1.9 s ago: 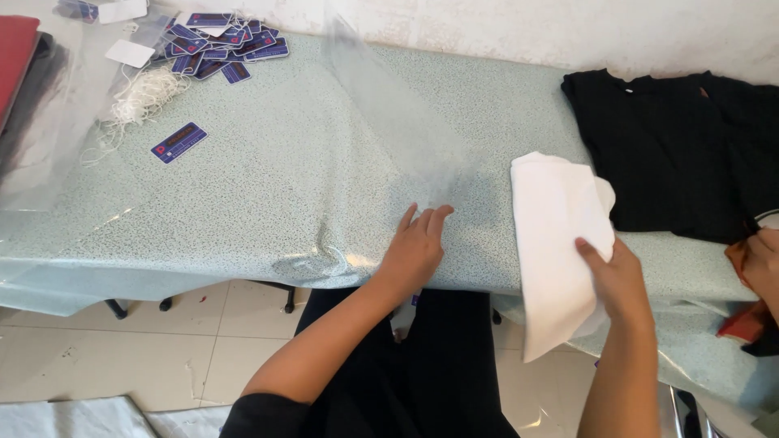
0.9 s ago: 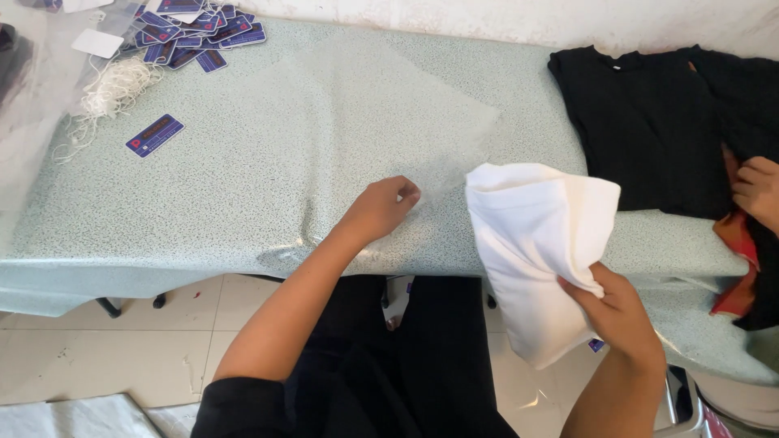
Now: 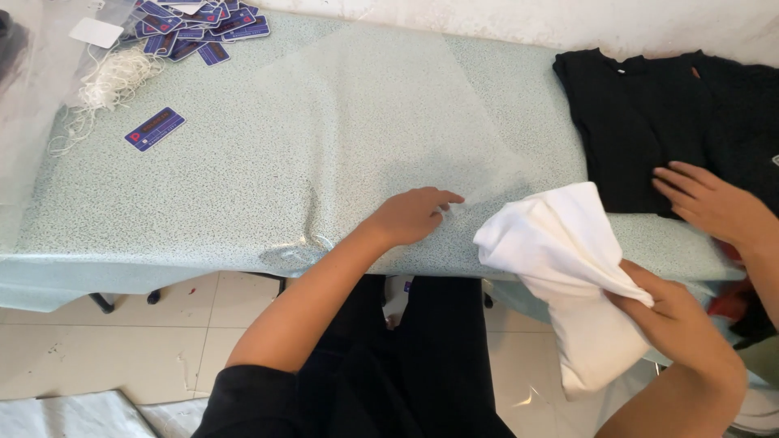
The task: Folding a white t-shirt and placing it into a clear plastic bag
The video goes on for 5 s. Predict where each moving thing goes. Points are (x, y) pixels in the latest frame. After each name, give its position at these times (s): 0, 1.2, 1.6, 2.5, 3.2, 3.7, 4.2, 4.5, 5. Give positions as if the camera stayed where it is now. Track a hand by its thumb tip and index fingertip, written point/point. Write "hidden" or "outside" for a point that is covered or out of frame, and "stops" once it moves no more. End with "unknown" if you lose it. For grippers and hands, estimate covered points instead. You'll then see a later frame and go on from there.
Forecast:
white t-shirt: (572, 274) (551, 228) (540, 219) (462, 238) (458, 212) (462, 195) (463, 190) (462, 196) (467, 199)
clear plastic bag: (389, 140) (354, 146) (354, 149) (320, 156) (298, 152) (261, 158) (267, 151) stops
left hand: (436, 209)/(462, 201) (422, 207)/(435, 180) (414, 222)/(427, 209) (421, 217)/(427, 185) (385, 182)/(406, 139) (396, 222)/(375, 133) (360, 232)/(359, 202) (362, 223)/(364, 190) (374, 233)/(380, 199)
right hand: (611, 290)/(594, 264) (581, 227)/(569, 201) (574, 218)/(565, 193) (426, 205)/(449, 165) (421, 160)/(434, 153) (421, 157)/(441, 124) (489, 200)/(512, 182) (479, 211)/(510, 189) (501, 215)/(514, 197)

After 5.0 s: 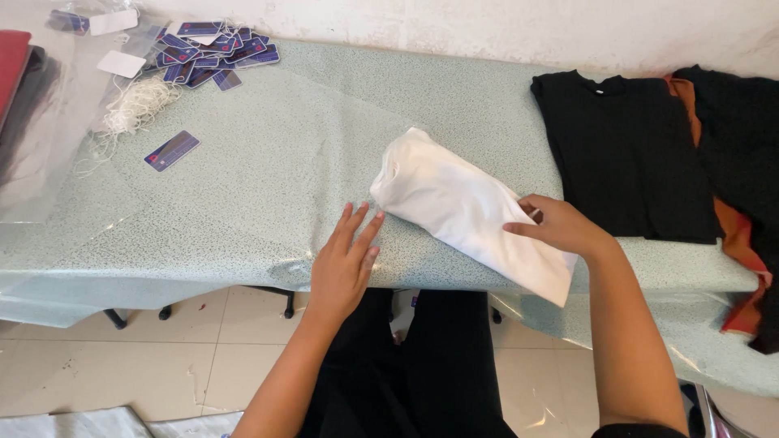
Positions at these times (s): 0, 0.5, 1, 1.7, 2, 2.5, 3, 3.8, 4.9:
white t-shirt: (469, 213) (465, 212) (462, 226) (451, 222) (447, 228) (435, 213) (422, 212) (420, 215) (409, 215)
clear plastic bag: (274, 170) (273, 170) (273, 168) (264, 169) (257, 170) (256, 168) (251, 173) (255, 174) (274, 177)
left hand: (377, 248)/(383, 215) (372, 243)/(367, 204) (380, 250)/(381, 211) (389, 278)/(395, 245) (388, 278)/(385, 237) (388, 276)/(370, 238) (351, 310)/(322, 300) (368, 280)/(353, 269) (367, 272)/(367, 262)
right hand: (503, 228)/(516, 210) (449, 227)/(441, 209) (373, 287)/(364, 245) (373, 293)/(347, 255) (391, 208)/(397, 170) (378, 193)/(380, 156) (382, 277)/(361, 255) (381, 304)/(373, 257) (459, 255)/(472, 232)

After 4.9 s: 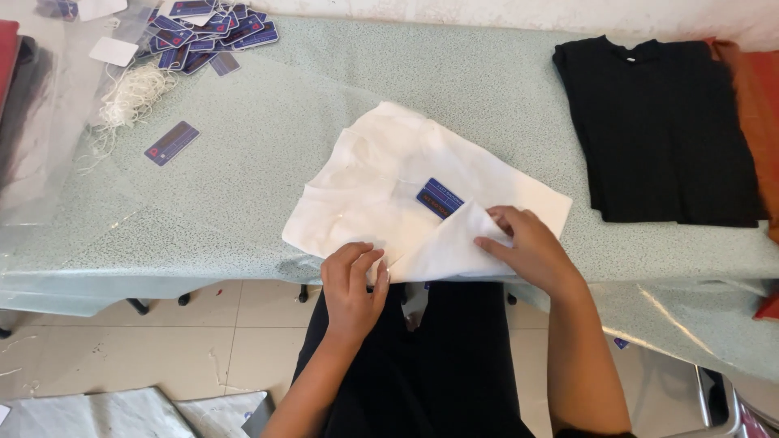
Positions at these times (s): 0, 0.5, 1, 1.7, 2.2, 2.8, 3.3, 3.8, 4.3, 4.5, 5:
white t-shirt: (424, 201) (421, 205) (411, 218) (381, 197) (379, 194) (298, 159) (270, 158) (276, 168) (332, 209) (395, 179) (439, 103)
clear plastic bag: (280, 164) (283, 164) (288, 162) (270, 163) (255, 158) (252, 151) (246, 154) (291, 174) (340, 215) (399, 187) (442, 111)
left hand: (381, 262)/(380, 252) (372, 247)/(388, 215) (365, 237)/(375, 204) (367, 243)/(362, 232) (372, 235)/(369, 227) (370, 229)/(368, 225) (379, 245)/(361, 219) (288, 220)/(236, 183) (316, 268)/(268, 213) (293, 268)/(260, 222) (341, 278)/(329, 239)
right hand: (477, 242)/(491, 217) (445, 221)/(444, 183) (403, 238)/(383, 195) (350, 209)/(333, 155) (321, 202)/(298, 179) (220, 207)/(202, 163) (218, 191)/(197, 143) (398, 147)/(395, 124) (369, 153)/(378, 130) (453, 106)/(446, 101) (363, 130)/(363, 94)

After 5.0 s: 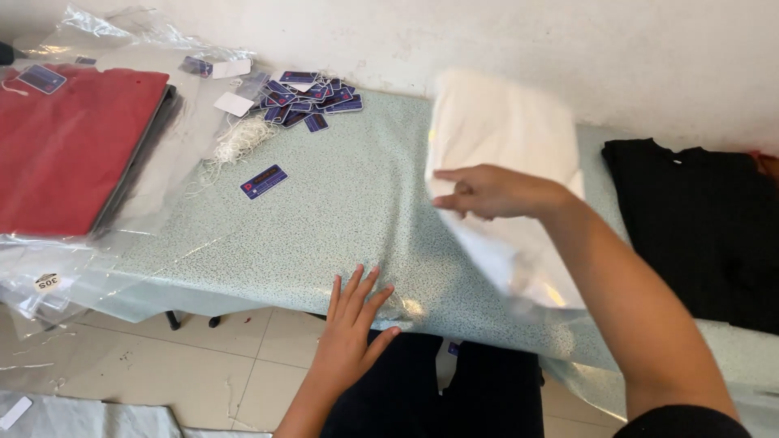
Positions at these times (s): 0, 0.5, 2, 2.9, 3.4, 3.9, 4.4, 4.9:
white t-shirt: (505, 183) (487, 231) (488, 232) (484, 230) (478, 243) stops
clear plastic bag: (508, 190) (488, 237) (488, 234) (484, 230) (478, 243) stops
left hand: (398, 327)/(393, 289) (431, 345)/(437, 312) (399, 288)/(392, 276) (445, 336)/(430, 284) (446, 340)/(431, 286) (457, 340)/(481, 306) (456, 338)/(484, 305) (453, 331)/(485, 305)
right hand: (442, 199)/(439, 168) (580, 305)/(568, 287) (538, 325)/(553, 299) (546, 334)/(560, 307) (540, 335)/(558, 309) (576, 282)/(590, 271) (493, 250)/(488, 229) (477, 193)/(487, 172)

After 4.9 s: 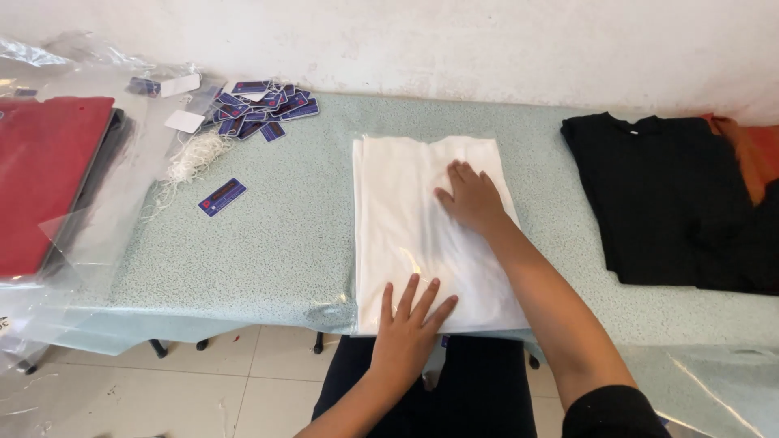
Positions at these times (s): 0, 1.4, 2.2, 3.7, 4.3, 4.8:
white t-shirt: (436, 234) (436, 234) (299, 275) outside outside (87, 147)
clear plastic bag: (436, 234) (436, 234) (299, 275) outside outside (87, 147)
left hand: (430, 325)/(456, 297) (437, 331)/(455, 297) (204, 342)/(277, 300) outside outside (80, 227)/(90, 213)
right hand: (441, 185)/(450, 163) (531, 213)/(544, 192) (568, 227)/(559, 222) (568, 223)/(568, 215) (565, 234)/(567, 224) (559, 233)/(559, 223)

